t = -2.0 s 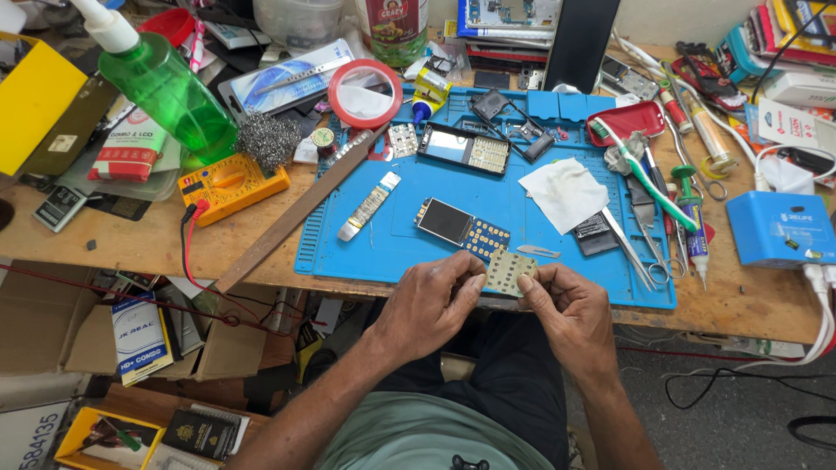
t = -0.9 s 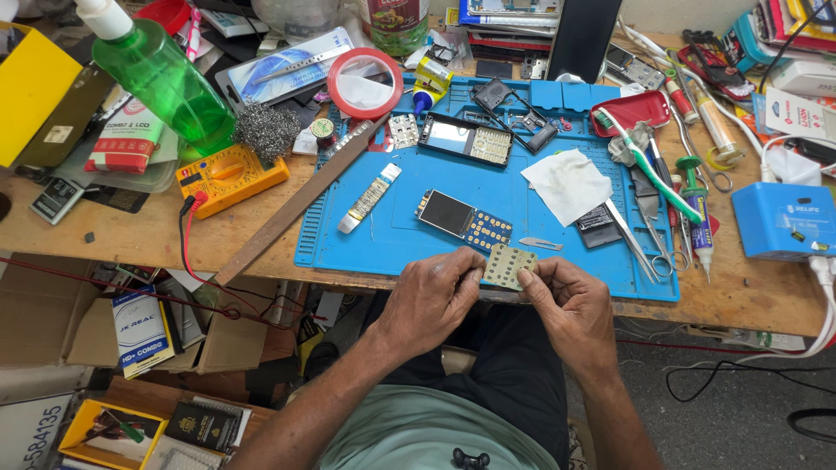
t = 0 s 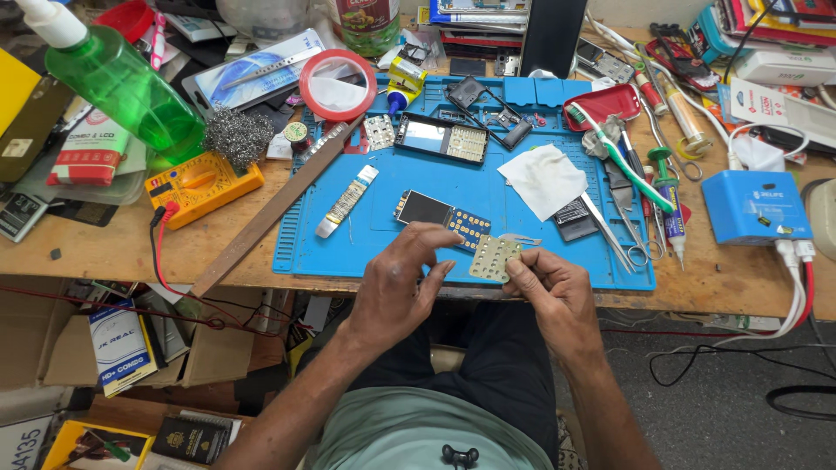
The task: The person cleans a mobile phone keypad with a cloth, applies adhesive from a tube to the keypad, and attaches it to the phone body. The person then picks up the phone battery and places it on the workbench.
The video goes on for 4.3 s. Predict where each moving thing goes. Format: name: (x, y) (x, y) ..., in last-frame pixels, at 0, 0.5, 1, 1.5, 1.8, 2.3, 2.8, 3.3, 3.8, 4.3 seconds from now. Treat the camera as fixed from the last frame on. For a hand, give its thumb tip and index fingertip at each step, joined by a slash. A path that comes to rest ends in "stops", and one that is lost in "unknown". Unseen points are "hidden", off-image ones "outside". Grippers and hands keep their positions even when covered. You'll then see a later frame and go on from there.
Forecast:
white keypad dome sheet: (494, 258) (489, 271) (462, 207) (487, 113) (486, 113) (476, 118) (481, 118) (496, 115) (524, 176) (524, 176)
left hand: (450, 266)/(453, 242) (475, 259)/(477, 247) (444, 190)/(444, 183) (470, 91)/(475, 99) (465, 95)/(461, 91) (455, 101)/(459, 111) (454, 96)/(458, 101) (426, 70)/(425, 68) (281, 30)/(294, 51) (286, 182)/(284, 168)
right hand: (512, 265)/(502, 269) (521, 273)/(528, 250) (546, 217)/(547, 220) (509, 110)/(500, 116) (506, 108)/(496, 112) (557, 93)/(503, 99) (495, 124)/(491, 122) (505, 115)/(499, 115) (533, 159)/(546, 136) (560, 108)/(560, 100)

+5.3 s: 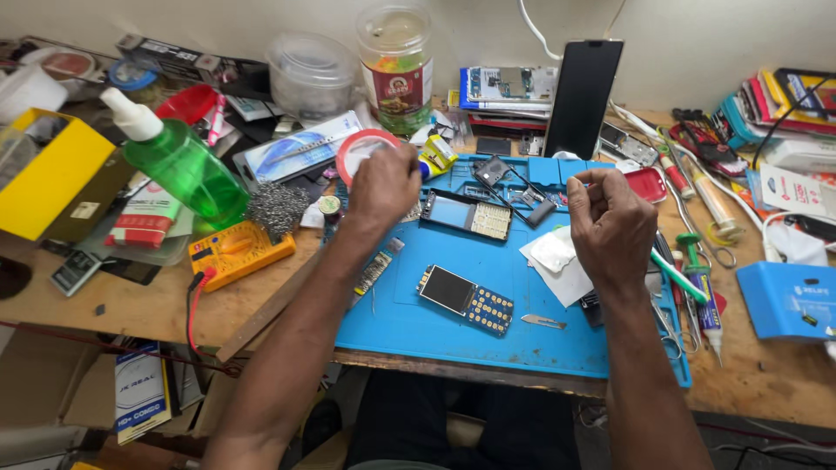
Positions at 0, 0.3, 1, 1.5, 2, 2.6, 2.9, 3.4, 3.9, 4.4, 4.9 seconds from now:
yellow adhesive tube: (436, 155) (452, 110) (545, 196) (488, 184) (483, 185) (504, 200) (477, 183) (445, 151) (444, 152) (444, 151) (488, 199)
small blue tube cap: hidden hidden (505, 213) hidden hidden (482, 189) (452, 180) (414, 156) (413, 156) (414, 155) (457, 191)
left hand: (418, 168)/(412, 163) (416, 141)/(415, 140) (506, 221)/(507, 199) (447, 194)/(457, 169) (453, 194)/(464, 167) (492, 223)/(502, 181) (474, 190)/(482, 171) (443, 155)/(443, 137) (443, 153)/(445, 138) (445, 156)/(445, 139) (487, 202)/(483, 181)
right hand: (575, 182)/(580, 186) (556, 183)/(569, 165) (564, 193)/(572, 168) (523, 195)/(550, 148) (497, 208)/(503, 188) (497, 218)/(513, 201) (502, 215)/(511, 188) (573, 182)/(577, 140) (573, 171)/(587, 142) (569, 178)/(580, 151) (496, 221)/(506, 172)

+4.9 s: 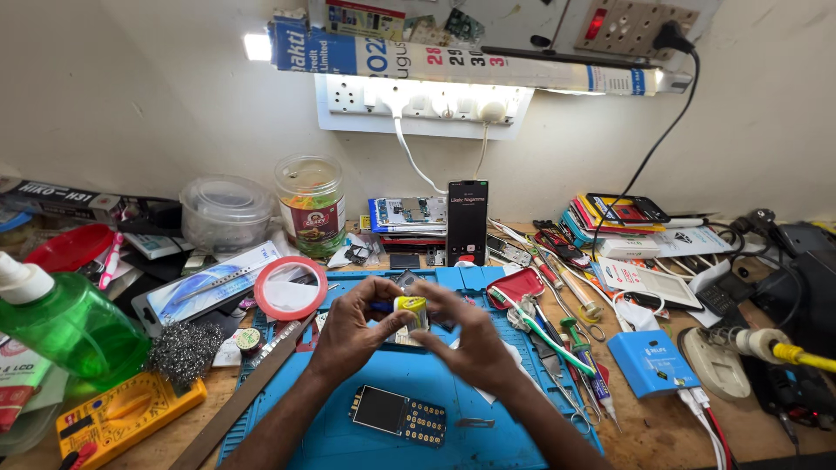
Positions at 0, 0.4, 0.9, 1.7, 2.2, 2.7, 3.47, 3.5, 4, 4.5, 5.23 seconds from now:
yellow adhesive tube: (410, 311) (428, 303) (437, 306) (507, 328) (474, 411) (463, 416) (471, 414) (472, 414) (468, 407) (497, 367) (480, 421)
small blue tube cap: (381, 307) (397, 302) (407, 312) (388, 307) (386, 358) stops
left hand: (410, 314)/(403, 294) (400, 308)/(403, 294) (405, 311)/(398, 305) (385, 312)/(381, 306) (404, 429)/(410, 370) (394, 450)/(413, 395) (396, 450)/(414, 394) (397, 450)/(414, 394) (397, 454)/(415, 393) (393, 454)/(414, 393) (190, 282)/(266, 301)
right hand: (419, 330)/(422, 285) (426, 317)/(424, 291) (435, 322)/(437, 295) (501, 343)/(507, 326) (469, 422)/(470, 395) (461, 430)/(459, 401) (465, 427)/(465, 402) (466, 426)/(466, 401) (463, 417)/(464, 390) (492, 378)/(498, 358) (477, 433)/(480, 408)

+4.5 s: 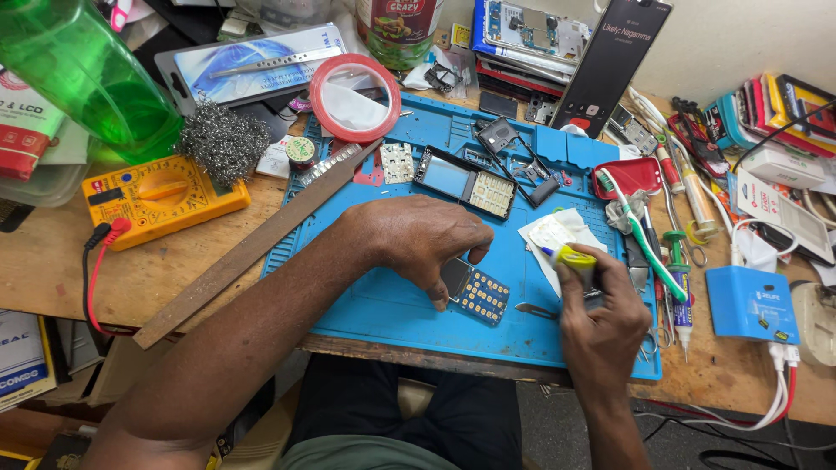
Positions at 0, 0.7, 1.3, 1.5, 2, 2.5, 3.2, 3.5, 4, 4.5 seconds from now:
yellow adhesive tube: (573, 261) (538, 310) (528, 305) (528, 306) (532, 309) (588, 307) (529, 283) stops
left hand: (433, 311)/(469, 260) (226, 41)/(324, 101) (247, 46)/(342, 110) (254, 48)/(345, 109) (255, 34)/(349, 105) (527, 254)/(567, 246) (251, 38)/(347, 10) (243, 38)/outside (245, 39)/outside (243, 37)/outside
right hand: (563, 271)/(577, 252) (530, 319)/(543, 298) (516, 317)/(528, 295) (516, 317)/(527, 294) (520, 318)/(533, 296) (582, 317)/(594, 295) (518, 294)/(528, 269) stops

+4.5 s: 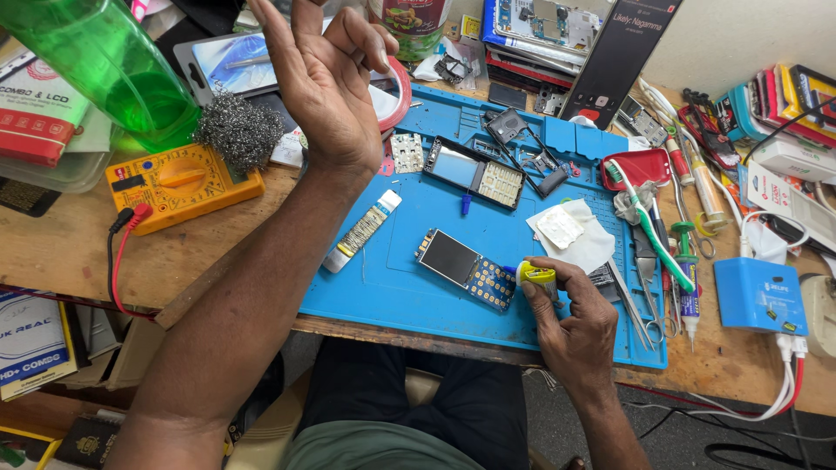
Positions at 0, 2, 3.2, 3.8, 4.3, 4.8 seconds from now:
yellow adhesive tube: (537, 274) (548, 320) (522, 317) (530, 321) (547, 332) (754, 355)
right hand: (526, 288)/(533, 265) (546, 325)/(559, 305) (510, 325)/(522, 304) (519, 328)/(531, 308) (543, 336)/(548, 316) (740, 366)/(743, 348)

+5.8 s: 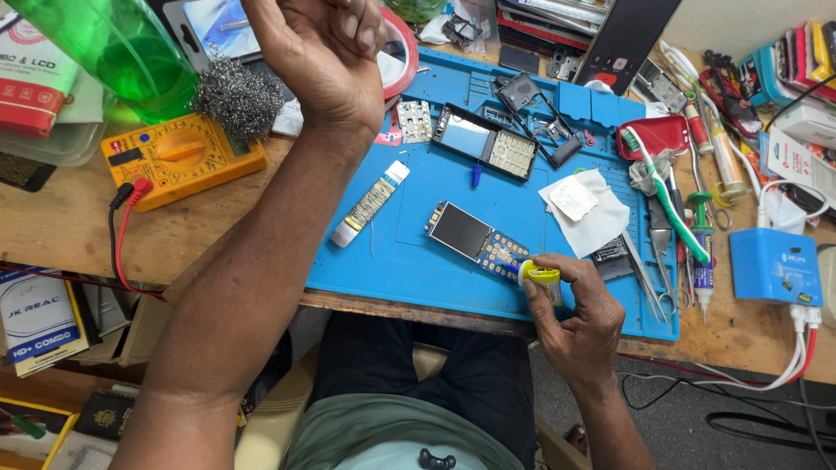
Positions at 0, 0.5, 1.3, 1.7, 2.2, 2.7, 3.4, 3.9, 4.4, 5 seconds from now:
yellow adhesive tube: (539, 274) (545, 275) (654, 280) (671, 271) (566, 269) (559, 269) (616, 275) (645, 273) (548, 262) (533, 266)
left hand: outside/(327, 22) outside/(331, 20) (558, 212)/(573, 253) outside/(281, 0) outside/(320, 18) outside/(325, 30) (489, 112)/(569, 122) outside outside/(313, 27) outside/(315, 25)
right hand: (528, 282)/(539, 264) (534, 283)/(543, 265) (658, 290)/(660, 275) (701, 279)/(688, 253) (556, 274)/(568, 255) (546, 275)/(558, 256) (611, 280)/(625, 265) (648, 279)/(656, 267) (537, 269)/(551, 246) (520, 272)/(529, 251)

